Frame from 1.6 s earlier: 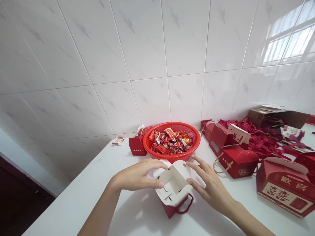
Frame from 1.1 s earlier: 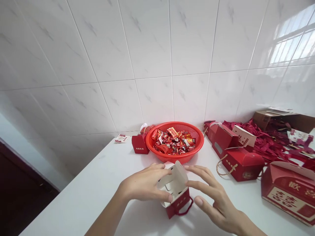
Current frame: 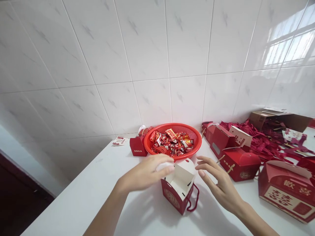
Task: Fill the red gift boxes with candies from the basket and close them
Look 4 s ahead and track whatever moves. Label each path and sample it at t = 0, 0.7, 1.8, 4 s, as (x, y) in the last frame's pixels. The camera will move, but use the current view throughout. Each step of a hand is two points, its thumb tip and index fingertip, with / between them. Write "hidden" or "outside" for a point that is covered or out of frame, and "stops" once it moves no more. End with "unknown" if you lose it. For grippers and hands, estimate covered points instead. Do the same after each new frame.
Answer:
left hand: (175, 167)/(177, 164) (180, 156)/(179, 153) (175, 138)/(175, 136) unknown

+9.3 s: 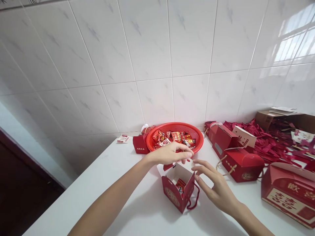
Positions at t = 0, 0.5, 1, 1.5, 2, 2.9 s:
red gift box with round gold emblem and cord handle: (179, 188) (179, 188) (180, 190) (188, 195) (185, 195) (190, 189)
left hand: (192, 154)/(195, 158) (176, 163)/(180, 165) (165, 188)/(167, 170) (183, 210)/(194, 187) (191, 196)/(185, 176) (191, 178)/(184, 181)
right hand: (196, 175)/(191, 173) (194, 180)/(194, 184) (195, 177)/(198, 185) (193, 177)/(192, 160) (192, 179)/(186, 180) (182, 201)/(187, 169)

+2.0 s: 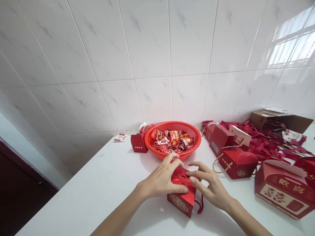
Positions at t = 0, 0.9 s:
red gift box with round gold emblem and cord handle: (183, 193) (188, 188)
left hand: (190, 193)/(184, 173) (190, 175)/(182, 178)
right hand: (191, 177)/(185, 178) (180, 198)/(185, 167)

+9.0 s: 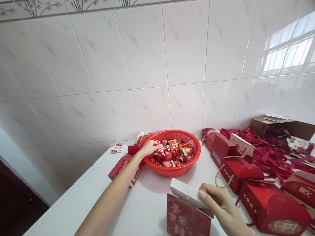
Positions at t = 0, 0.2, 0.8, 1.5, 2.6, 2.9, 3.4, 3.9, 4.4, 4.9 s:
red floral gift box with gold characters: (189, 215) (189, 214) (188, 215) (188, 215) (200, 193) (198, 195) (198, 194) (198, 197) stops
handful of candies with red and green wrappers: hidden hidden hidden (168, 150) (189, 170) (190, 173) (186, 174) (189, 181) (185, 183) (179, 188)
left hand: (163, 145)/(160, 148) (162, 141)/(160, 144) (171, 147)/(170, 147) (175, 148)/(174, 147) (201, 168)/(202, 164) (202, 174)/(205, 170) (196, 161)/(202, 167) (204, 175)/(206, 174) (197, 175)/(199, 179) (194, 178)/(184, 188)
right hand: (198, 190)/(206, 208) (198, 188)/(210, 208) (198, 189)/(208, 207) (197, 190)/(207, 208) (210, 171)/(212, 185) (210, 169)/(213, 183) (208, 170)/(214, 185) (208, 170)/(213, 185) (208, 172)/(214, 187) (208, 171)/(212, 185)

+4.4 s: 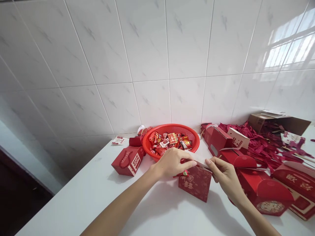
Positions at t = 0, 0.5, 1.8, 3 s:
handful of candies with red and green wrappers: (184, 170) (179, 174) (195, 157) hidden
left hand: (195, 163)/(197, 167) (193, 165)/(184, 174) (199, 154)/(196, 152) (181, 163)/(186, 166)
right hand: (206, 159)/(211, 173) (206, 159)/(209, 172) (205, 163)/(199, 162) (202, 164)/(198, 163)

